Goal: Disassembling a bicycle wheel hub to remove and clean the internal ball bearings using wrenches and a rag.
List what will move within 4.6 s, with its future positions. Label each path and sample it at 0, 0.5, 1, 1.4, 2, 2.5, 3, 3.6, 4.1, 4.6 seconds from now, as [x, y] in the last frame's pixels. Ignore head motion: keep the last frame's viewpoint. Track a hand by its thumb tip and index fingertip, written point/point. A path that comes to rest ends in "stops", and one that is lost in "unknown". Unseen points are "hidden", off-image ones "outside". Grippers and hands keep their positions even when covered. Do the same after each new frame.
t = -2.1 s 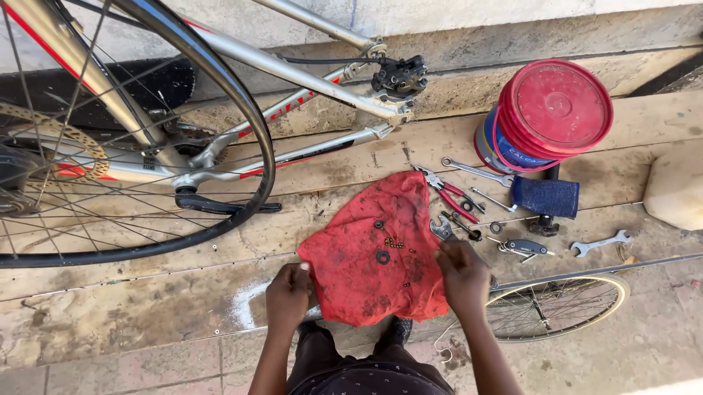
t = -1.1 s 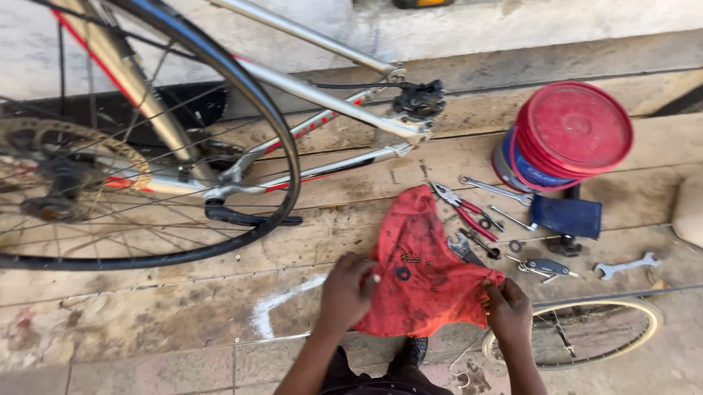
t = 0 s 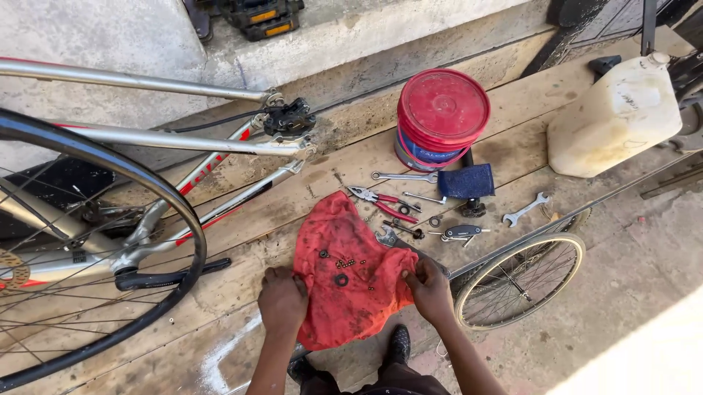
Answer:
red stained rag: [346, 274] [327, 281] [321, 282] [322, 276] stops
black washer ring: [341, 280] [317, 268] [317, 277] [318, 274] [315, 281] [327, 283] [335, 281] [384, 267] [350, 213] [350, 212]
small metal cone nut: [323, 253] [295, 266] stops
bunch of small ball bearings: [345, 263] [339, 251] [317, 260] stops
left hand: [297, 278]/[285, 275] [243, 296]/[235, 295] [234, 307]/[237, 302] [242, 304]/[238, 296] [290, 308]/[299, 307] [290, 307]/[298, 307] [291, 304]/[298, 303] [291, 306]/[298, 305] stops
right hand: [405, 271]/[420, 280] [399, 240]/[402, 244] [399, 262]/[413, 250] [351, 284]/[350, 284] [324, 287]/[323, 280] [345, 289]/[342, 286] [352, 291]/[338, 285] [388, 269]/[383, 261] [359, 214]/[356, 212] [389, 233]/[388, 233]

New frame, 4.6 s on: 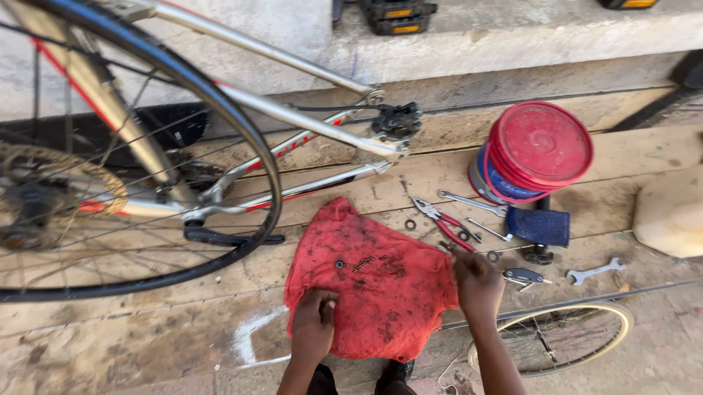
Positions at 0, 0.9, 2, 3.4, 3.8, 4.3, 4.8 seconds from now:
small metal cone nut: [339, 263] hidden [332, 267] [388, 311] [390, 315] [393, 315] [386, 307]
left hand: [329, 302]/[336, 300] [356, 245]/[360, 238] [340, 272]/[335, 260] [389, 313]/[388, 307] [392, 317]/[391, 314] [392, 317]/[395, 310] [388, 312]/[390, 301]
right hand: [453, 259]/[451, 258] [467, 314]/[461, 318] [434, 325]/[450, 336] [394, 316]/[395, 320] [393, 318]/[397, 323] [395, 313]/[395, 320] [407, 312]/[407, 307]

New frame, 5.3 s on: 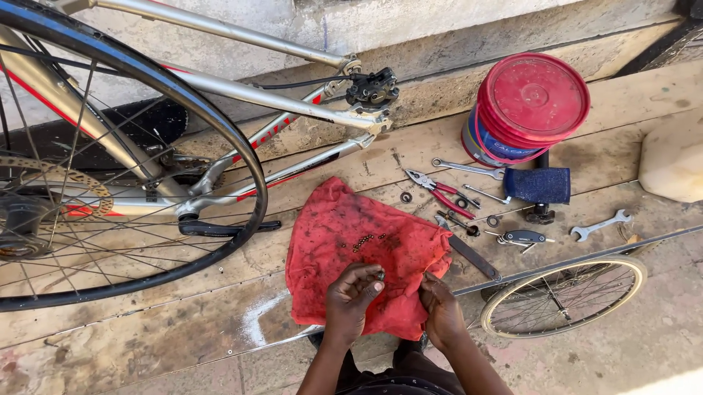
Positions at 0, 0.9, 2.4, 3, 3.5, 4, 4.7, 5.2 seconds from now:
small metal cone nut: [380, 275] [394, 270] [400, 278] [388, 267] [398, 264] [411, 219] [425, 210] [425, 210]
left hand: [381, 284]/[380, 269] [392, 276]/[396, 265] [400, 283]/[404, 277] [387, 275]/[387, 255] [394, 266]/[400, 251] [418, 223]/[418, 217] [422, 237]/[425, 232] [314, 269]/[314, 279]
right hand: [422, 284]/[410, 269] [399, 277]/[414, 285] [405, 275]/[420, 289] [419, 286]/[416, 274] [419, 280]/[411, 270] [408, 280]/[420, 290] [415, 282]/[424, 291] [450, 272]/[437, 289]

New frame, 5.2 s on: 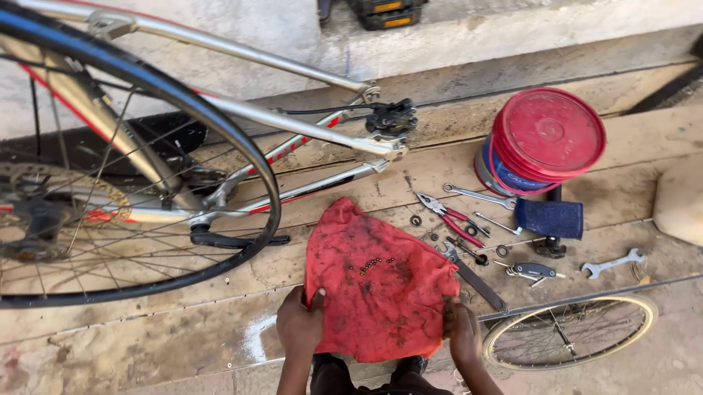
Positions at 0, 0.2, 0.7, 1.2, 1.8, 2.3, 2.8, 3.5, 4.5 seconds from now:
red stained rag: [379, 285] [378, 282] [371, 279] [362, 278] [382, 272] [360, 272] [381, 272] [381, 272] [374, 269]
blue scouring pad: [549, 217] [549, 217] [549, 217] [549, 217] [549, 217] [549, 217] [545, 217] [498, 242] [376, 260]
left hand: [319, 290]/[318, 299] [316, 290]/[321, 298] [315, 290]/[299, 269] [353, 297]/[319, 269] [331, 279]/[318, 252] [386, 289]/[348, 252] [384, 288]/[350, 252] [388, 290]/[347, 253] [392, 304]/[350, 253]
right hand: [455, 303]/[441, 318] [464, 283]/[467, 297] [429, 271]/[436, 272] [418, 265]/[415, 259] [446, 260]/[440, 243] [402, 284]/[387, 257] [544, 220]/[572, 211] [494, 251]/[497, 235] [370, 276]/[363, 249]

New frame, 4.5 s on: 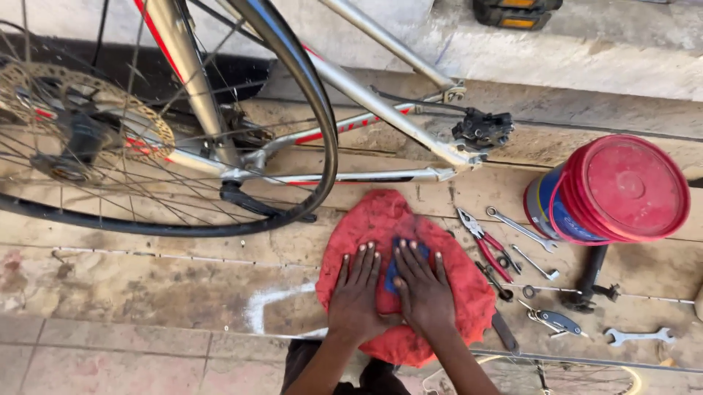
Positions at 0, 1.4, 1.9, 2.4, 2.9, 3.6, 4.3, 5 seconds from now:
blue scouring pad: [404, 267] [418, 247] [433, 260] [477, 245] [463, 249] [483, 294] [527, 277] [541, 277]
left hand: [412, 318]/[384, 254] [398, 246]/[400, 220] [397, 241]/[399, 214] [399, 245]/[399, 217] [409, 261]/[410, 233] [391, 258]/[408, 247] [412, 252]/[411, 248] [409, 258]/[410, 247]
right hand: [399, 284]/[398, 254] [404, 274]/[408, 241] [439, 281]/[433, 259] [499, 257]/[489, 242] [499, 250]/[486, 242] [524, 295]/[518, 296] [573, 297]/[568, 285] [538, 368]/[537, 358]

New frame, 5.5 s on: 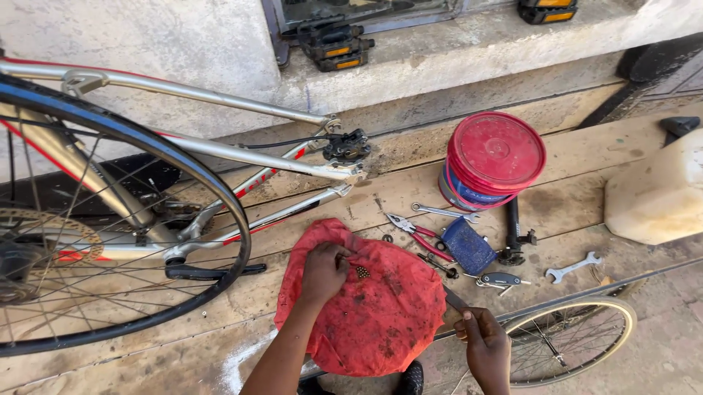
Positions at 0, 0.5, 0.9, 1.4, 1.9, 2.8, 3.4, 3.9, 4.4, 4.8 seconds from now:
red stained rag: [362, 300] [357, 301] [355, 298] [355, 297] [365, 293] [355, 289] [349, 310] [343, 309] stops
bunch of small ball bearings: [362, 271] [362, 271] [356, 274] [346, 277] [353, 265] [356, 266] [350, 302] [349, 304] hidden hidden
left hand: [343, 259]/[348, 256] [352, 280]/[359, 268] [315, 272]/[287, 255] [305, 270]/[306, 267] [314, 247]/[313, 235] [359, 355]/[345, 379] [299, 353]/[299, 362] [301, 356]/[273, 340] [353, 343]/[318, 296] [356, 351]/[318, 297]
right hand: [468, 313]/[459, 317] [387, 265]/[394, 241] [376, 273]/[376, 265] [364, 276]/[365, 266] [387, 244]/[386, 239] [372, 250]/[364, 236] [381, 286]/[376, 280] [372, 301]/[371, 291] [342, 335]/[339, 302] [347, 335]/[341, 304]

